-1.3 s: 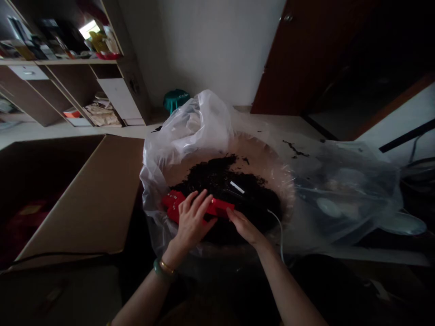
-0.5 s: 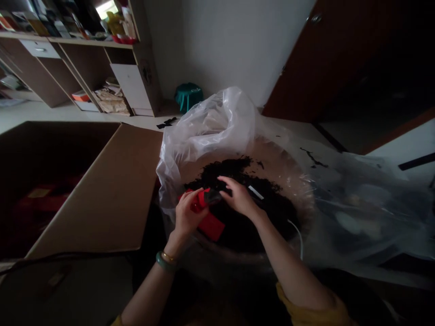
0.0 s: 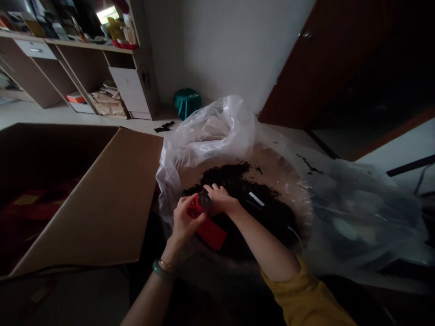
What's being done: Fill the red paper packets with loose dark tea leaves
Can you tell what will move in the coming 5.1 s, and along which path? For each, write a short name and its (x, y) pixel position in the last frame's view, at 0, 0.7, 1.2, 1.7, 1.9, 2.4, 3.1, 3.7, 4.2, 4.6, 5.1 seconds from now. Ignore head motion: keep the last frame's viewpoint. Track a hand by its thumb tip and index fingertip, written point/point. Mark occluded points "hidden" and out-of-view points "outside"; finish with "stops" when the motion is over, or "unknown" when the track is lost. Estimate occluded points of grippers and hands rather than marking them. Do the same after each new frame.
red paper packet with gold label: (198, 205) (199, 202) (223, 206) (231, 208) (232, 208) (232, 211) (233, 209) (225, 208) (226, 208) (232, 206) (231, 207)
left hand: (203, 210)/(198, 195) (204, 207)/(199, 192) (221, 213)/(222, 197) (231, 215)/(232, 199) (231, 216)/(231, 200) (236, 218)/(233, 201) (235, 216)/(229, 201) (234, 217)/(226, 200) (235, 218)/(229, 197) (239, 218)/(232, 195) (228, 213)/(228, 197)
right hand: (211, 212)/(201, 196) (221, 201)/(217, 190) (246, 216)/(243, 200) (252, 201)/(249, 191) (248, 208)/(242, 200) (244, 210)/(238, 195) (244, 210)/(238, 214) (249, 225)/(241, 206) (254, 215)/(246, 209) (250, 205)/(244, 193) (231, 216)/(232, 214)

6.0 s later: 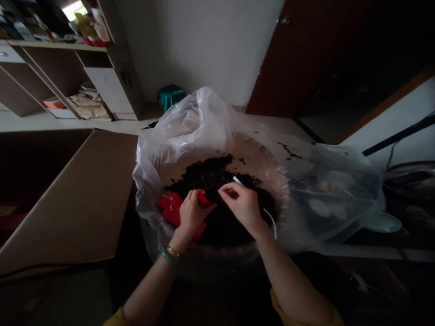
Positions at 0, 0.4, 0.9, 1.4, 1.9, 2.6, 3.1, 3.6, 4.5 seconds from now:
red paper packet with gold label: (203, 199) (208, 199) (213, 201) (213, 205) (213, 205) (217, 207) (218, 206) (222, 214) (214, 209)
black handheld heat sealer with white cord: (245, 187) (245, 187) (245, 187) (245, 187) (245, 187) (245, 187) (245, 187) (245, 187) (237, 192)
left hand: (211, 203)/(203, 193) (214, 204)/(207, 190) (221, 209)/(211, 189) (217, 214)/(219, 193) (215, 213)/(215, 190) (224, 204)/(223, 200) (219, 195)/(216, 197) (229, 199)/(223, 201) (228, 205)/(222, 202)
right hand: (220, 190)/(218, 192) (217, 198)/(215, 195) (228, 200)/(220, 198) (227, 201)/(221, 201) (223, 210)/(221, 211) (231, 198)/(232, 187) (223, 195)/(222, 194) (224, 195)/(223, 196) (232, 199)/(230, 185)

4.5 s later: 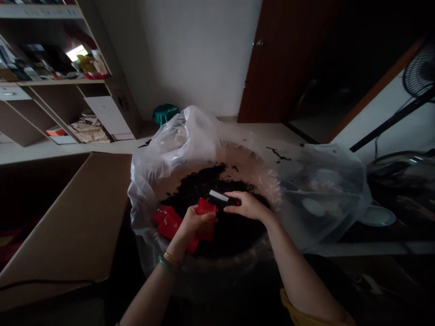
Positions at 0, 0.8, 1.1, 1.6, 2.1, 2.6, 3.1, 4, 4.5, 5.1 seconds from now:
red paper packet with gold label: (206, 219) (206, 225) (206, 225) (206, 222) (205, 226) (202, 229) (205, 223) (181, 203) stops
black handheld heat sealer with white cord: (228, 200) (220, 206) (220, 206) (225, 200) (218, 207) (231, 202) stops
left hand: (218, 213)/(214, 211) (220, 216)/(215, 218) (220, 216)/(215, 218) (219, 216)/(215, 215) (218, 212)/(212, 213) (205, 202)/(205, 213) (209, 205)/(209, 212) (198, 215)/(201, 204) (201, 212)/(201, 211) (204, 214)/(206, 213)
right hand: (224, 207)/(221, 193) (216, 211)/(213, 201) (216, 212)/(212, 201) (220, 208)/(218, 197) (214, 213)/(212, 202) (226, 204)/(228, 196) (215, 199)/(214, 203) (206, 224)/(202, 224) (210, 214)/(205, 202) (209, 211)/(207, 213)

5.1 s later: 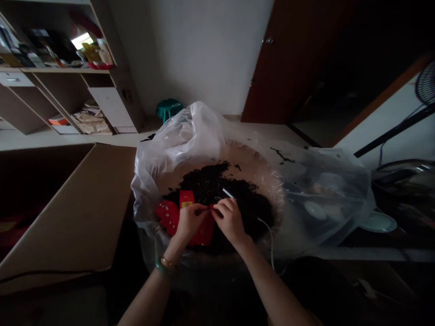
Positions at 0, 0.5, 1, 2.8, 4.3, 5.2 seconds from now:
red paper packet with gold label: (204, 226) (218, 215) (214, 215) (212, 217) (197, 201) (205, 203)
right hand: (213, 208)/(211, 209) (214, 219)/(217, 217) (219, 213)/(212, 212) unknown

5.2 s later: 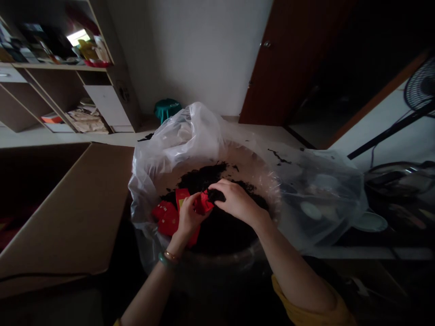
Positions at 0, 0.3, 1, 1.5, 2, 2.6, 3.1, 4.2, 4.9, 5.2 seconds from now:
red paper packet with gold label: (203, 204) (205, 205) (201, 206) (198, 207) (200, 204) (198, 204) (198, 206) (212, 201) (212, 205) (209, 208)
right hand: (218, 201)/(207, 191) (218, 202)/(209, 200) (210, 200)/(207, 201) (225, 236)/(215, 214) (218, 199)/(212, 188) (198, 210)/(202, 212) (202, 203)/(202, 200) (215, 189)/(215, 197) (214, 208)/(219, 208) (214, 203)/(211, 202)

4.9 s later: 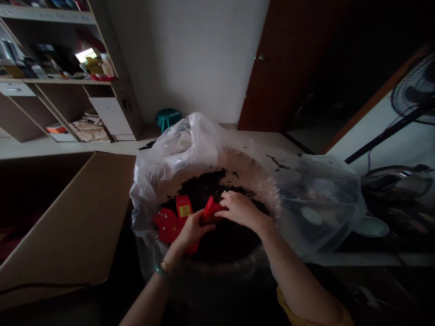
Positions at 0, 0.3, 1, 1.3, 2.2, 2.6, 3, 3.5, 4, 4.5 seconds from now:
red paper packet with gold label: (212, 211) (209, 215) (209, 211) (207, 212) (202, 213) (207, 213) (208, 212) (211, 216) (210, 217) (207, 217)
left hand: (216, 225)/(214, 216) (216, 222)/(212, 215) (217, 220)/(206, 214) (216, 219)/(208, 213) (212, 217)/(204, 205) (212, 216)/(207, 207) (209, 214)/(205, 204) (206, 208)/(206, 206) (204, 202)/(204, 202) (207, 208)/(203, 207)
right hand: (215, 214)/(219, 214) (214, 209)/(211, 208) (218, 209)/(214, 213) (214, 208)/(210, 210) (212, 207)/(207, 202) (211, 218)/(211, 212) (211, 211)/(212, 211) (212, 211)/(217, 211) (209, 206)/(213, 201) (210, 205)/(211, 206)

